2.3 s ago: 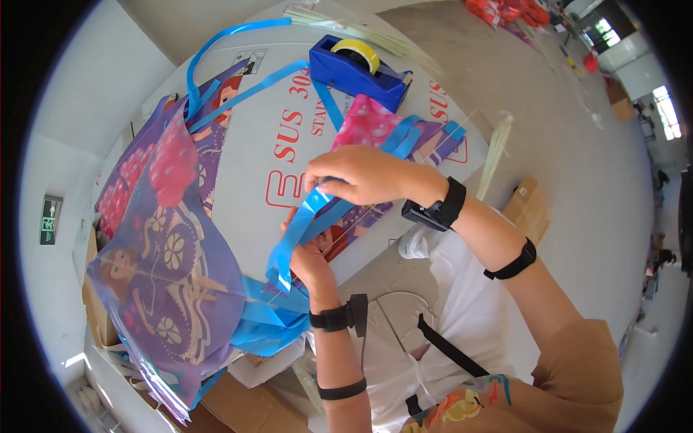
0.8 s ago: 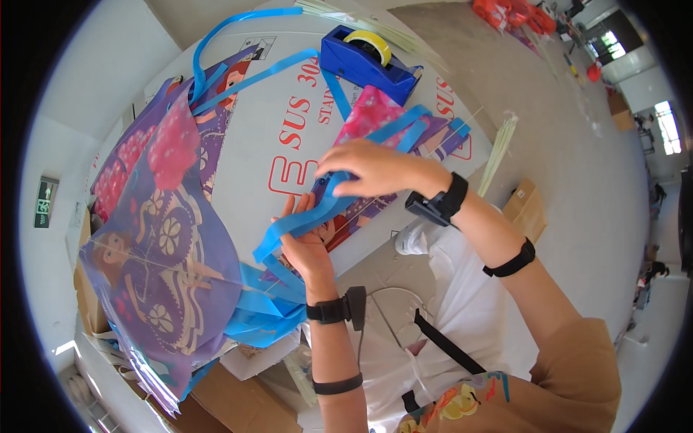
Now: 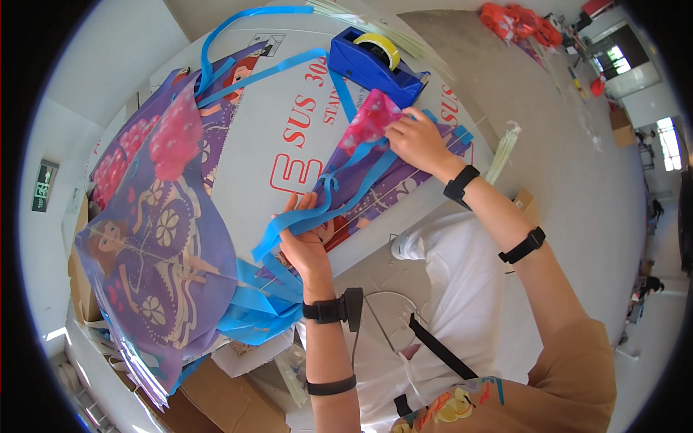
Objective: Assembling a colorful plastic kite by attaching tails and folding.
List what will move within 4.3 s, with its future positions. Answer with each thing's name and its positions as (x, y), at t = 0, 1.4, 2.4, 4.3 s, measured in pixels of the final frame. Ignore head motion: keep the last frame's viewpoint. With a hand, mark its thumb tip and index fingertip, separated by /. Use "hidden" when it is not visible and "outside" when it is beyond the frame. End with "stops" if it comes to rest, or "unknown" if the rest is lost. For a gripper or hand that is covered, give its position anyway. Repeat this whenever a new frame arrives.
blue ribbon kite tails: (325, 200) (297, 207) (358, 158) (314, 150)
left hand: (273, 215)/(292, 193) (342, 212)/(323, 197) (292, 181)/(299, 175) (203, 158)/(217, 141)
right hand: (396, 139)/(393, 135) (308, 202)/(296, 188) (402, 116)/(382, 133) (357, 134)/(354, 125)

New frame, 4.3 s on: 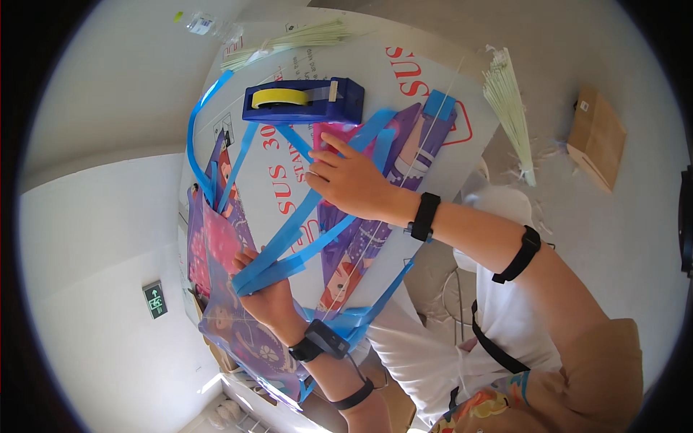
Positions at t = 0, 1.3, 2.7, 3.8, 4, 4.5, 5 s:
blue ribbon kite tails: (298, 222) (325, 235) (354, 206) (362, 199) stops
left hand: (232, 274)/(232, 259) (251, 332)/(239, 326) (312, 242)/(307, 236) (340, 263)/(337, 244) (349, 262)/(348, 241) (346, 259)/(342, 249) (359, 265)/(345, 248)
right hand: (322, 185)/(313, 181) (327, 223)/(326, 221) (360, 135)/(363, 139) (368, 139)/(371, 132) (370, 138)/(371, 131) (376, 131)/(374, 122) (379, 129)/(368, 111)

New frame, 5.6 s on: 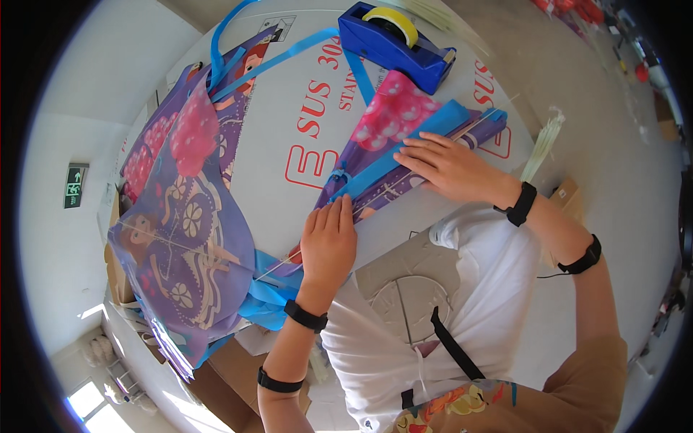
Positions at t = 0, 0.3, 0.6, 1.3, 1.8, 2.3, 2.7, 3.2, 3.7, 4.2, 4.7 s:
purple and pink folded kite: (390, 168) (385, 167) (379, 165) (362, 178) (323, 233) outside outside outside (275, 430) (292, 420) (365, 304)
left hand: (346, 221)/(347, 198) (335, 207)/(333, 200) (324, 190)/(320, 188) (305, 245)/(294, 221) (242, 308)/(237, 300) outside/(214, 427) outside outside outside/(295, 406) (291, 425)/(287, 403) (264, 363)/(262, 356)
right hand: (424, 188)/(401, 158) (422, 160)/(412, 149) (411, 136)/(410, 126) (422, 155)/(409, 143) (420, 170)/(410, 160) (475, 403)/(459, 415) outside outside (392, 423)/(382, 429) (368, 432)/(364, 409) (478, 358)/(482, 347)

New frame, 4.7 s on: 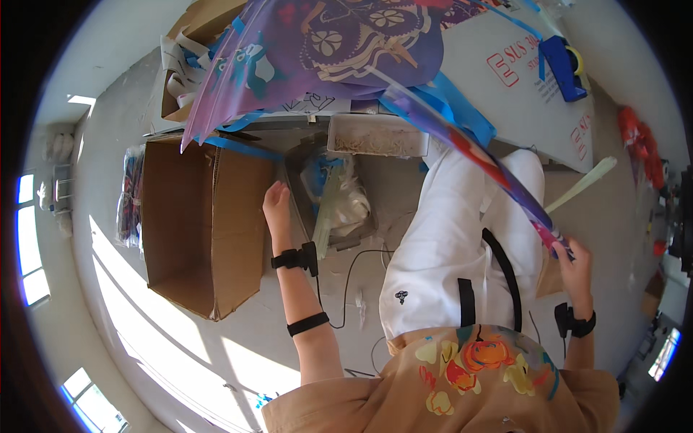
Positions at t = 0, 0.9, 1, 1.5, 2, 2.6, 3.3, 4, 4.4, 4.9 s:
purple and pink folded kite: (487, 165) (547, 214) (540, 210) (509, 179) (655, 210) (660, 235) (484, 280) (546, 30) (542, 162) (508, 291)
clear plastic sleeve: hidden (344, 205) (346, 210) (457, 251) (588, 236) (607, 240) (476, 115) (452, 155) (543, 145) (548, 154)
left hand: (290, 188)/(287, 184) (329, 206)/(326, 211) (322, 203)/(318, 208) (450, 191)/(435, 166) (526, 313)/(547, 273) (516, 250)/(523, 240) (462, 89)/(463, 48) (428, 182)/(423, 184) (491, 189)/(495, 184) (511, 199)/(511, 169)
right hand: (554, 245)/(555, 241) (551, 305)/(553, 307) (550, 301)/(551, 301) (545, 295)/(542, 242) (627, 274)/(621, 247) (666, 237)/(660, 210) (568, 311)/(562, 288) (594, 94)/(596, 83) (568, 258)/(570, 250) (529, 363)/(526, 358)

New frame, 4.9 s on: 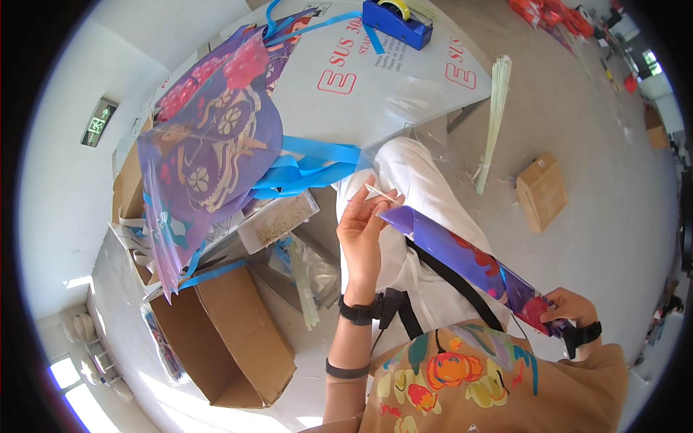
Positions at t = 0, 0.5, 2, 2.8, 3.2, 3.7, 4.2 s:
purple and pink folded kite: (476, 265) (463, 268) (421, 253) (437, 225) (437, 170) (388, 139) (392, 166)
clear plastic sleeve: (395, 135) (384, 141) (356, 133) (380, 108) (362, 71) (316, 59) (354, 108)
left hand: (383, 207)/(370, 179) (386, 207)/(368, 181) (389, 193)/(381, 198) (349, 159)/(347, 177) (434, 191)/(423, 197) (410, 180)/(408, 170) (394, 189)/(393, 190)
right hand: (539, 320)/(536, 315) (520, 338)/(510, 334) (503, 339)/(489, 341) (490, 302)/(479, 305) (484, 266)/(471, 269) (430, 204)/(426, 195) (432, 232)/(424, 230)

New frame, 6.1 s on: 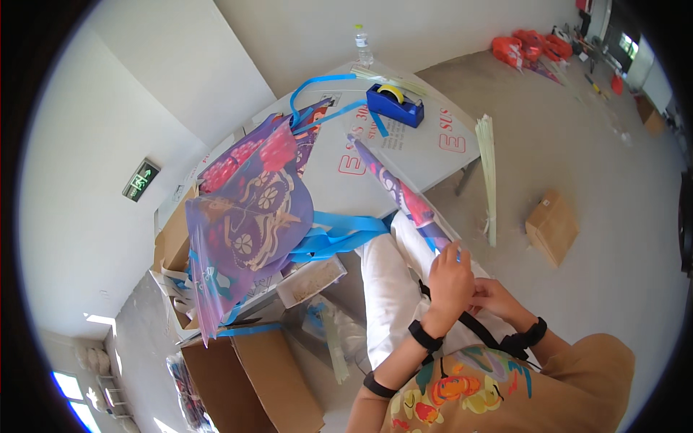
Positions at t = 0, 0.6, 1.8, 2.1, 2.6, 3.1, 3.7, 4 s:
purple and pink folded kite: (412, 202) (436, 173) (420, 212) (410, 197) (393, 203) (370, 201) (356, 213) (353, 213)
clear plastic sleeve: (412, 202) (441, 176) (425, 214) (418, 202) (399, 216) (375, 218) (356, 232) (354, 230)
left hand: (462, 269)/(461, 259) (498, 285)/(496, 266) (489, 292)/(487, 279) (486, 277)/(484, 268) (434, 309)/(428, 311) (401, 302)/(405, 314) (377, 316)/(375, 311) (332, 298)/(326, 295)
right hand: (469, 300)/(462, 294) (498, 302)/(492, 297) (493, 300)/(488, 294) (482, 282)/(483, 268) (425, 231)/(399, 238) (399, 267)/(397, 268) (388, 299)/(393, 298) (394, 290)/(396, 288)

